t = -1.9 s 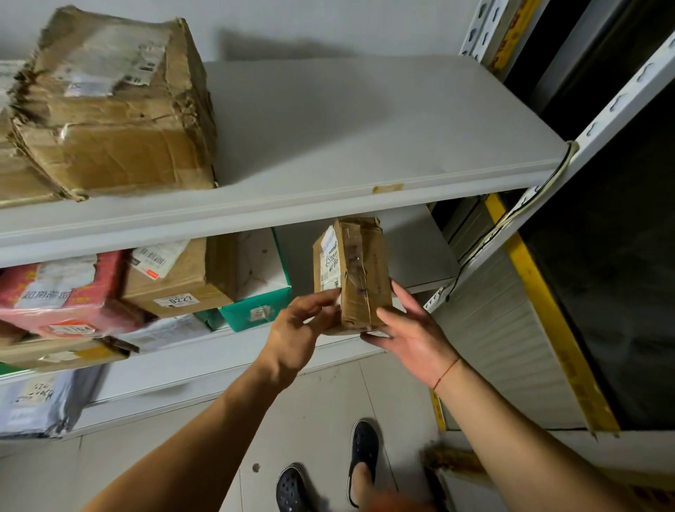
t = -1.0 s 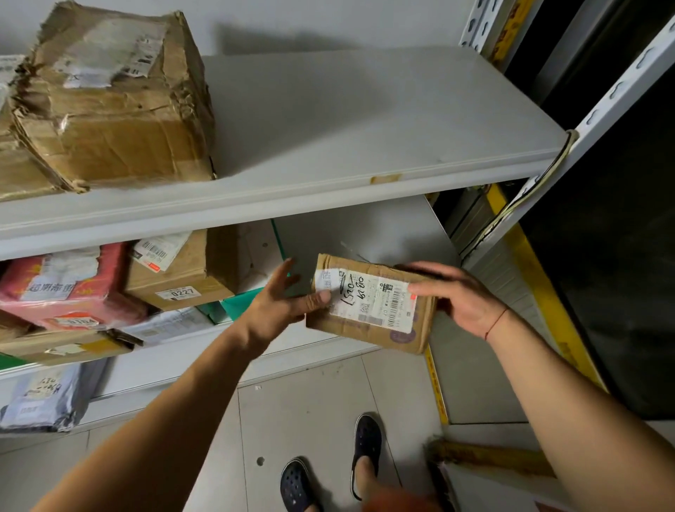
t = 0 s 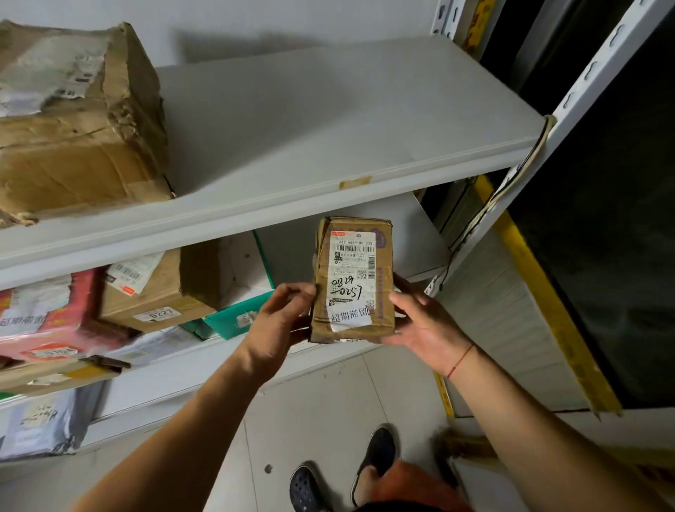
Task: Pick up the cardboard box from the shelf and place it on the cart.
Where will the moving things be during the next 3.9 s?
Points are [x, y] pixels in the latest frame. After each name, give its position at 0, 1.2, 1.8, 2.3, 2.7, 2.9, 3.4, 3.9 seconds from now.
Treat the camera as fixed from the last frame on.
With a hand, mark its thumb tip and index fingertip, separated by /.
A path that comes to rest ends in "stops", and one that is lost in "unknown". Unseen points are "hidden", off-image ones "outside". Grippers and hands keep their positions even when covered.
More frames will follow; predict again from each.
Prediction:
small cardboard box with handwritten label: [353, 280] outside outside outside outside outside outside outside
left hand: [310, 292]/[314, 291] outside outside outside outside outside outside outside
right hand: [388, 294]/[381, 274] outside outside outside outside outside outside outside

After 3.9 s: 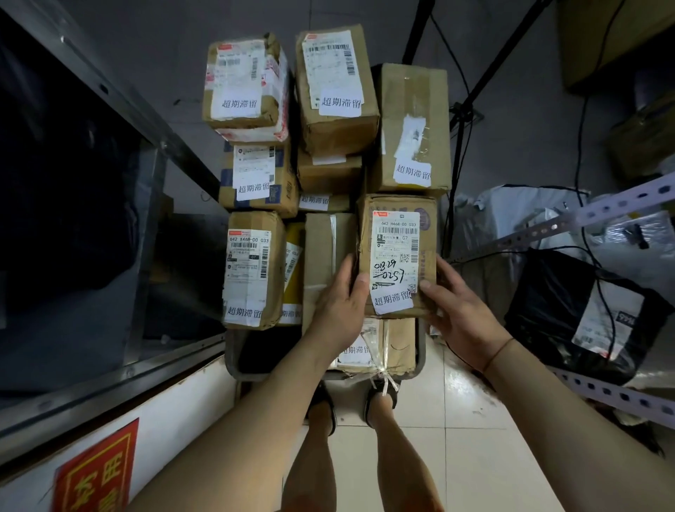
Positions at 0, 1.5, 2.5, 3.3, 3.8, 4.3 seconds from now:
left hand: [364, 272]/[360, 251] outside/[162, 500] unknown
right hand: [421, 286]/[424, 255] [255, 471]/[240, 435] outside unknown

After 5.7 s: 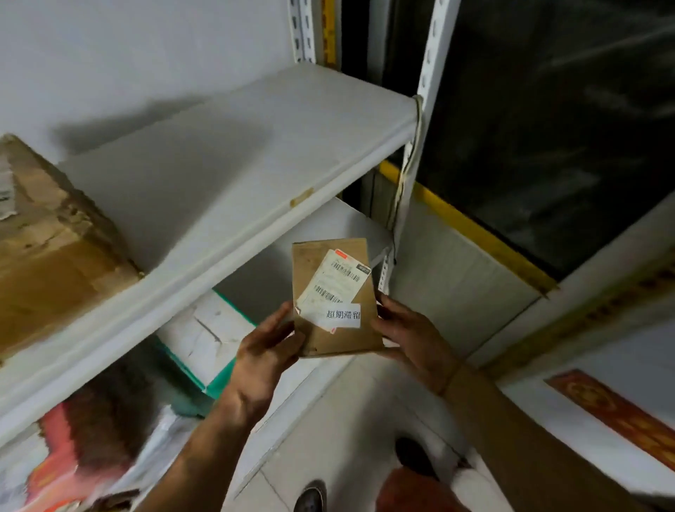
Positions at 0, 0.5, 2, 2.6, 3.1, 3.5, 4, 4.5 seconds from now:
cardboard box with slanted label: [335, 297] [529, 425] outside outside outside outside outside outside
left hand: [300, 337]/[297, 306] [474, 417]/[489, 384] outside outside outside outside outside outside
right hand: [369, 316]/[366, 288] [556, 485]/[574, 459] outside outside outside outside outside outside

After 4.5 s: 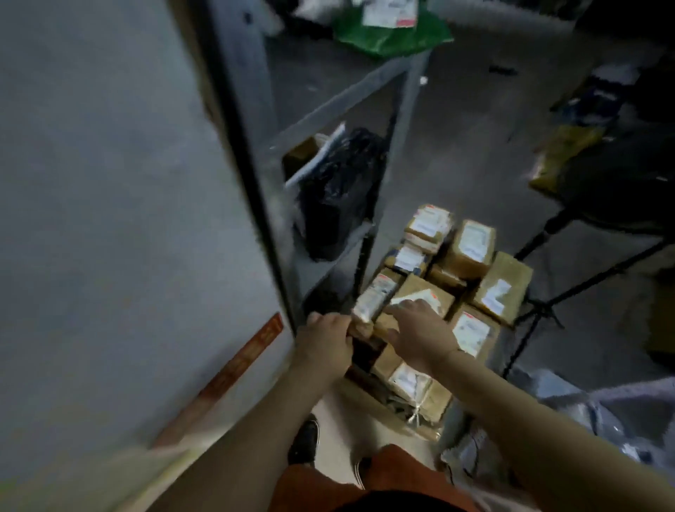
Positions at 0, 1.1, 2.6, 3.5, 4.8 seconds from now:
right hand: [391, 326]/[385, 313] outside unknown

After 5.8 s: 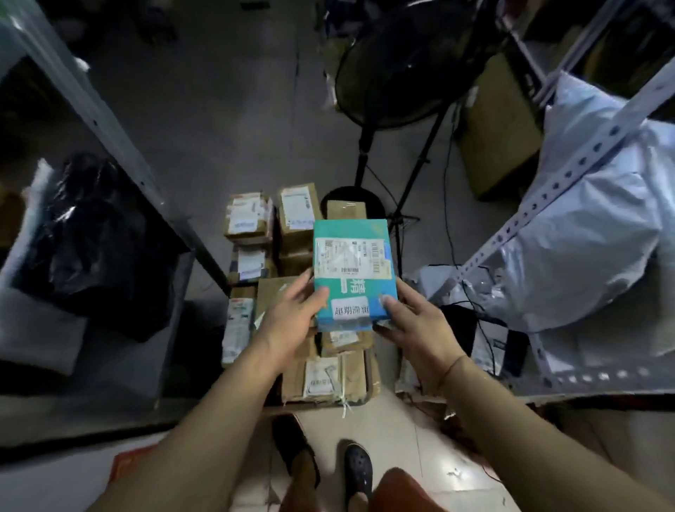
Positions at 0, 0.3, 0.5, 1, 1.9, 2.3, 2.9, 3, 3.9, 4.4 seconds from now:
teal and blue box: [354, 271] [365, 213] [358, 202] [351, 205] stops
left hand: [326, 293]/[321, 269] [342, 215]/[331, 203] [336, 199]/[328, 190] [330, 207]/[323, 196] [280, 279]/[282, 268] [209, 483]/[188, 459] unknown
right hand: [387, 301]/[385, 278] [390, 226]/[389, 212] [380, 210]/[381, 198] [374, 215]/[376, 207] [323, 270]/[316, 249] [257, 417]/[243, 408] outside outside unknown

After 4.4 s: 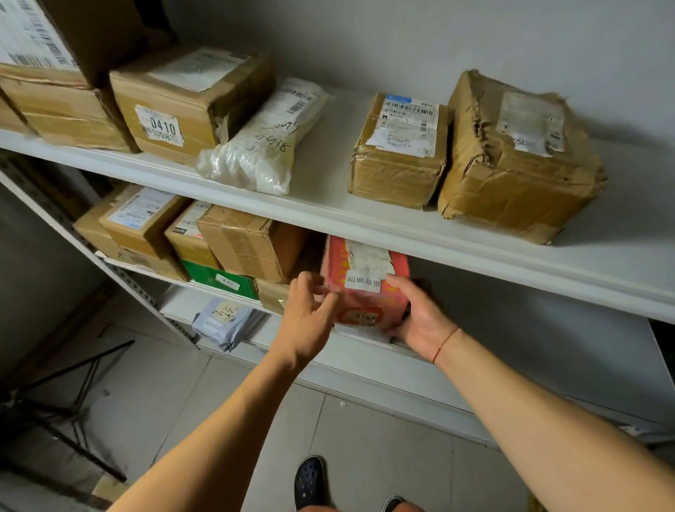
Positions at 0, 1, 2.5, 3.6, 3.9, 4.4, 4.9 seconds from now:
pink wrapped box: [365, 281] [495, 343] hidden hidden hidden hidden hidden
left hand: [340, 287]/[328, 292] [440, 345]/[425, 325] unknown
right hand: [382, 280]/[367, 281] [500, 382]/[512, 358] unknown

